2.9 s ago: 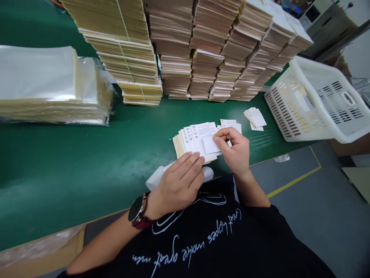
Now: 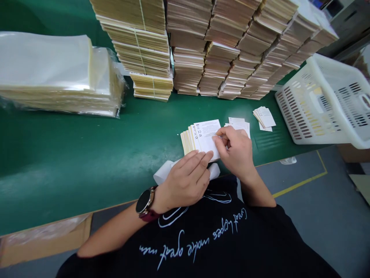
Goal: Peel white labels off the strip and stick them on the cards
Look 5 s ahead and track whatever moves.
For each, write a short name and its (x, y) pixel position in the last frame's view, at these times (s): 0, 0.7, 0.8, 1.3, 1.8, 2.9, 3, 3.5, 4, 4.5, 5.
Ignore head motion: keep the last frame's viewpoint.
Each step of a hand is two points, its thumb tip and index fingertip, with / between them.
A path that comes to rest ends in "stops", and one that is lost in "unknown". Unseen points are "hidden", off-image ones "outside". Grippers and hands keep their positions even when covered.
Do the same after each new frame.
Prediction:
white label backing strip: (213, 171) (210, 175) (206, 175) (202, 171) (215, 185) (210, 176) (212, 175) (212, 174) (209, 182) (211, 176) (212, 174)
white printed card: (209, 137) (237, 130) (240, 134) (243, 129) (243, 129) (243, 129) (243, 129) (243, 129) hidden hidden hidden
white printed card: hidden (209, 142) (209, 142) (209, 142) (209, 142) (209, 142) (208, 141) (212, 139) (242, 128) stops
white label: (213, 146) (238, 138) (240, 140) (248, 143) (248, 143) hidden hidden hidden hidden hidden hidden
white label: hidden hidden hidden hidden (255, 173) (210, 148) (210, 147) (214, 146) (243, 148) (243, 148) hidden
left hand: (206, 176)/(209, 173) (203, 180)/(205, 180) (196, 178)/(199, 178) (200, 177)/(209, 178) (201, 184)/(206, 179) (203, 180)/(205, 177) (204, 180)/(206, 177) (205, 177)/(207, 177) (205, 186)/(194, 190) (203, 182)/(209, 179) (205, 179)/(208, 177)
right hand: (216, 137)/(216, 139) (240, 132)/(239, 127) (246, 136)/(251, 126) (217, 181)/(213, 179) (263, 165)/(258, 166) (223, 133)/(227, 129) (213, 143)/(222, 140) (215, 143)/(222, 141) (243, 155)/(251, 137) (228, 180)/(224, 185) (217, 137)/(219, 140)

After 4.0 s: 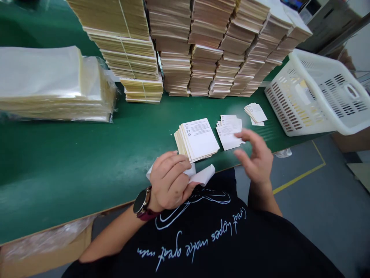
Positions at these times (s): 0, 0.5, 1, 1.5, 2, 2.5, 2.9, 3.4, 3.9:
white label backing strip: (201, 175) (202, 170) (205, 168) (204, 168) (205, 168) (206, 168) (204, 173) (216, 183) (237, 197)
white printed card: (201, 138) (201, 138) (201, 138) (201, 138) (206, 133) (209, 134) (229, 135) (232, 132) (232, 132)
white label: hidden hidden (206, 142) (204, 143) (208, 141) (211, 141) (230, 140) (234, 140) (234, 140)
left hand: (197, 180)/(187, 184) (195, 176)/(201, 173) (198, 174)/(200, 172) (197, 172)/(198, 173) (198, 173)/(200, 171) (199, 170)/(199, 173) (197, 174)/(193, 180) (205, 183)/(212, 180) (233, 195)/(237, 198)
right hand: (233, 148)/(239, 130) (219, 172)/(215, 176) (207, 133)/(209, 136) (212, 130)/(215, 122) (209, 132)/(209, 135) (218, 132)/(214, 139) (232, 132)/(235, 123) (226, 189)/(220, 180) (244, 193)/(244, 186)

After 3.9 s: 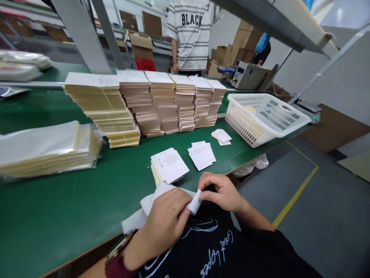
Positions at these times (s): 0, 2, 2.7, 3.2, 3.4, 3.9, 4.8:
white label backing strip: (194, 202) (185, 199) (174, 189) (176, 190) (170, 192) (165, 189) (162, 193)
white printed card with yellow face: (172, 166) (172, 166) (172, 166) (174, 163) (194, 152) (198, 154) (202, 157)
white label: hidden hidden (173, 171) (176, 169) (195, 157) hidden hidden
left hand: (189, 200)/(195, 204) (176, 195)/(169, 204) (167, 191)/(170, 192) (168, 193)/(170, 195) (161, 194)/(164, 196) (156, 191)/(162, 188) (152, 194)/(157, 194)

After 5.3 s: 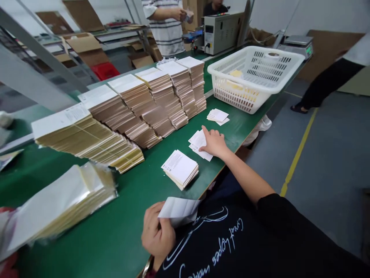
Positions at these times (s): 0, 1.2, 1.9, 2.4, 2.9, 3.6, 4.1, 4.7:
white label backing strip: (178, 210) (182, 205) (181, 209) (184, 199) (187, 185) (185, 206) (186, 206) (168, 231)
white printed card with yellow face: (200, 142) (215, 119) (221, 115) hidden hidden hidden hidden hidden
white printed card: hidden (203, 146) (220, 155) (217, 121) hidden hidden hidden hidden
small pile of white cards: (201, 144) (214, 121) (218, 119) stops
white card with yellow face: hidden hidden hidden hidden hidden (222, 116) (227, 112) (193, 132)
right hand: (199, 150)/(203, 126) (219, 115)/(215, 108) (237, 158)/(227, 156) (228, 129)/(219, 122) (194, 187)/(178, 183) (231, 111)/(233, 115) (233, 111)/(231, 110) (194, 120)/(193, 121)

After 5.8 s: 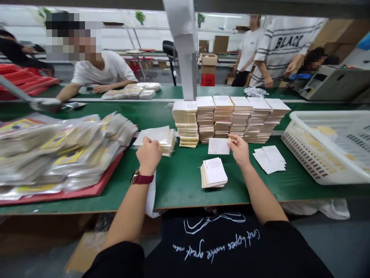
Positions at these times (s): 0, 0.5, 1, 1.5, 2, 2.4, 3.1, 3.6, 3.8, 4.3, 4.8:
white label backing strip: (151, 197) (170, 199) (184, 200) (184, 202) (155, 202) (135, 202) (110, 182) (114, 184) (158, 205) (232, 197) (250, 192)
white card with yellow face: (219, 146) (220, 147) (221, 152) (216, 160) (196, 157) (73, 140) (63, 139) hidden hidden hidden hidden
clear plastic sleeve: (153, 137) (188, 156) (195, 162) (202, 161) (194, 158) (76, 139) (66, 138) hidden hidden hidden hidden
left hand: (160, 144)/(161, 148) (181, 158)/(179, 161) (195, 164)/(190, 167) (201, 164)/(198, 168) (200, 167)/(198, 171) (85, 160)/(90, 160) (94, 134)/(86, 137) (107, 125)/(110, 120) (188, 151)/(195, 143) (245, 188)/(255, 175) (256, 182)/(250, 187)
right hand: (228, 142)/(229, 136) (230, 141)/(230, 141) (234, 147)/(232, 145) (230, 155)/(224, 157) (217, 177)/(220, 152) (223, 158)/(221, 149) (211, 165)/(208, 161) (217, 159)/(215, 155) (213, 169)/(208, 162) (234, 195)/(229, 186) (261, 186)/(259, 175)

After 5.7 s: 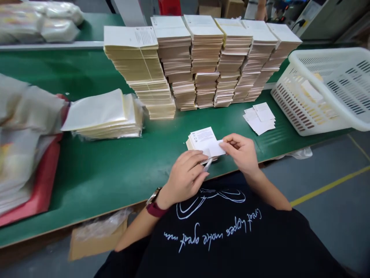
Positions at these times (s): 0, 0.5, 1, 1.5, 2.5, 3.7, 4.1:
white label backing strip: (208, 164) (207, 165) (205, 164) (191, 166) (208, 172) (207, 168) (205, 168)
white printed card: (206, 141) (206, 141) (206, 141) (216, 134) (230, 124) stops
white printed card: hidden hidden hidden (201, 144) (201, 144) (201, 144) (210, 138)
white label: (216, 148) (207, 146) (206, 147) (217, 140) hidden hidden hidden
white label: hidden hidden hidden hidden (228, 138) (211, 149) (214, 145)
left hand: (207, 173)/(205, 174) (203, 174)/(202, 174) (202, 172)/(203, 172) (194, 164)/(192, 154) (208, 171)/(201, 174) (201, 168)/(204, 170) (198, 166)/(204, 168)
right hand: (220, 143)/(223, 147) (209, 142)/(213, 145) (210, 140)/(217, 142) (220, 135)/(222, 137) (234, 134)/(232, 137) (214, 136)/(221, 131) (219, 136)/(222, 143)

